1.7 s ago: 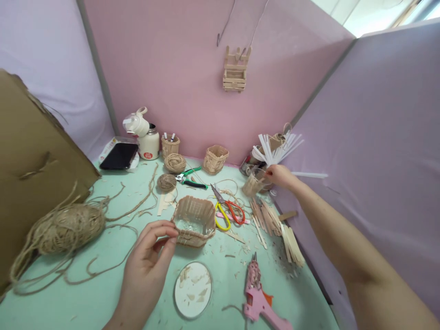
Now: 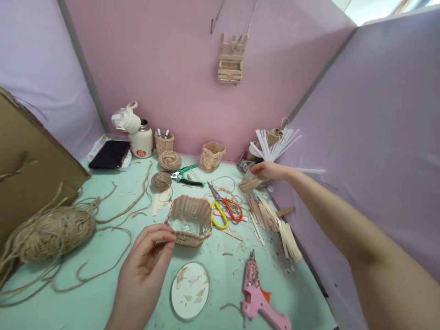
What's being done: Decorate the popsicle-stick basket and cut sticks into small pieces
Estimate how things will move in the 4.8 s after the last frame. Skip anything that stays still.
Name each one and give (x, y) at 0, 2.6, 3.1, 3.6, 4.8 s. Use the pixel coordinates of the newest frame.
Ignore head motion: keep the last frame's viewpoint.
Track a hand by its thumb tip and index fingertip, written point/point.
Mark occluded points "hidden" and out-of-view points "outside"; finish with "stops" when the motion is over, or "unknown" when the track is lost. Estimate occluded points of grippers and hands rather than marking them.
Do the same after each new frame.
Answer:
bunch of popsicle sticks: (251, 182) hidden (263, 159) (263, 168) (258, 181)
left hand: (171, 242)/(174, 241) (265, 173)/(263, 171) unknown

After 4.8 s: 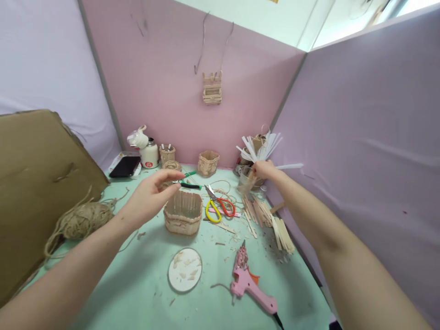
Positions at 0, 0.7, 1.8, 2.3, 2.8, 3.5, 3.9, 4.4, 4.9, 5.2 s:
large ball of jute twine: (86, 220) (86, 220) (86, 220) (86, 220) (86, 220) (86, 220) (95, 215) (131, 174) (144, 172) (144, 172)
left hand: (183, 183)/(185, 176) (153, 206)/(156, 201) (149, 211)/(153, 207) (146, 210)/(150, 206) (148, 210)/(151, 208) (127, 218)/(128, 204) (111, 229)/(111, 209) (136, 184)/(145, 176) (147, 185)/(156, 174) (148, 184)/(154, 172)

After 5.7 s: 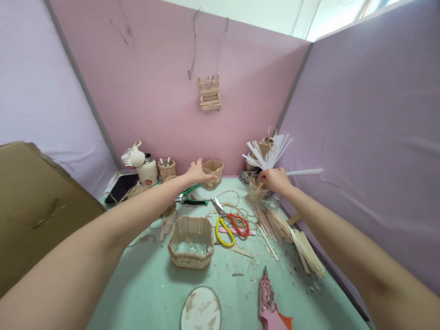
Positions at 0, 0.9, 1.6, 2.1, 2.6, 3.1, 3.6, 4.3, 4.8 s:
small popsicle-stick basket with twine trim: (212, 173) (224, 171) stops
left hand: (217, 177)/(201, 160) (217, 166)/(212, 155) (164, 198)/(162, 191) (160, 232)/(159, 225) (156, 237)/(154, 232) (158, 238)/(157, 233) (157, 238)/(156, 232) (154, 238)/(153, 232) (152, 237)/(152, 232)
right hand: (264, 178)/(261, 182) (261, 179)/(261, 182) (259, 181)/(260, 176) (265, 179)/(264, 180) (265, 180)/(265, 182) (265, 177)/(264, 178) (268, 180)/(267, 182) (259, 203)/(256, 192) (263, 201)/(255, 195)

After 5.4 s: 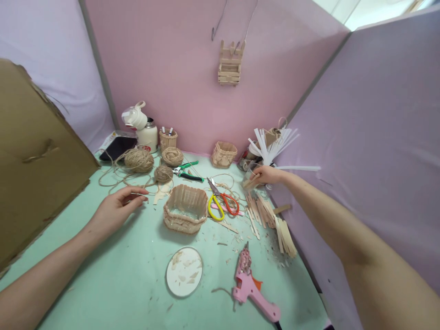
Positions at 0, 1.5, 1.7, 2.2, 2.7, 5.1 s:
small popsicle-stick basket with twine trim: (224, 154) (226, 153) (228, 152) (223, 150) (224, 156) (91, 261)
bunch of popsicle sticks: (251, 182) (262, 168) (265, 170) (263, 170) (269, 161) (63, 292)
left hand: (147, 196)/(147, 193) (227, 158)/(222, 140) (229, 158)/(227, 142) (216, 160)/(218, 139) (222, 166)/(219, 143) (110, 276)/(81, 229)
right hand: (255, 182)/(251, 181) (265, 166)/(262, 168) (267, 169)/(264, 170) (265, 170)/(262, 172) (271, 159)/(268, 160) (119, 297)/(78, 300)

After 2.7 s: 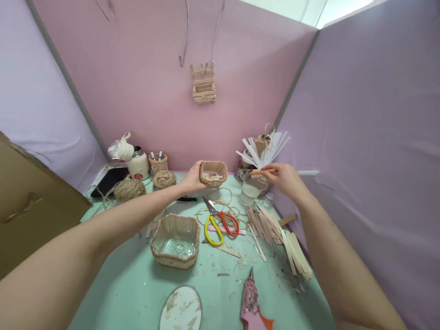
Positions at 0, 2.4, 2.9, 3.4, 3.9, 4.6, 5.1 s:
small popsicle-stick basket with twine trim: (213, 174) outside outside outside outside stops
bunch of popsicle sticks: (261, 172) outside outside outside hidden hidden hidden
single popsicle stick: hidden hidden hidden hidden (74, 297) outside outside
left hand: (213, 185)/(207, 162) outside/(50, 297) outside/(31, 306) unknown
right hand: (262, 171)/(260, 172) outside outside (92, 308)/(80, 326) (94, 279)/(86, 281) (84, 297)/(81, 275) outside

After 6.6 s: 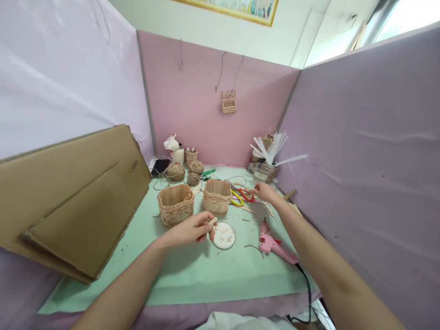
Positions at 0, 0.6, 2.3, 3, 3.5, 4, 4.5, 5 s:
scissors with red and yellow handles: (239, 195) hidden (244, 183) (264, 155) (264, 218) (253, 260) (258, 262) (251, 263)
single popsicle stick: (212, 223) (211, 221) (211, 224) (210, 232) (206, 221) (203, 236) (206, 238) (204, 241)
left hand: (216, 225)/(216, 227) (216, 223)/(214, 228) (217, 228)/(215, 233) (216, 231)/(218, 238) (213, 216)/(212, 227) (217, 219)/(219, 224) (221, 221)/(215, 236) (219, 220)/(221, 225)

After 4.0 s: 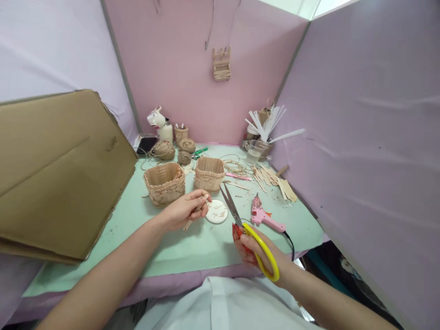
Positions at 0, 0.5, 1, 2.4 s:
scissors with red and yellow handles: (246, 235) (243, 238) (237, 239) (228, 215)
single popsicle stick: (195, 214) (197, 216) (195, 218) (212, 245)
left hand: (208, 196)/(211, 201) (213, 198)/(207, 213) (210, 198)/(213, 202) (217, 209)/(213, 217)
right hand: (240, 234)/(243, 240) (240, 238)/(242, 242) (234, 239)/(236, 243) (214, 224)/(224, 217)

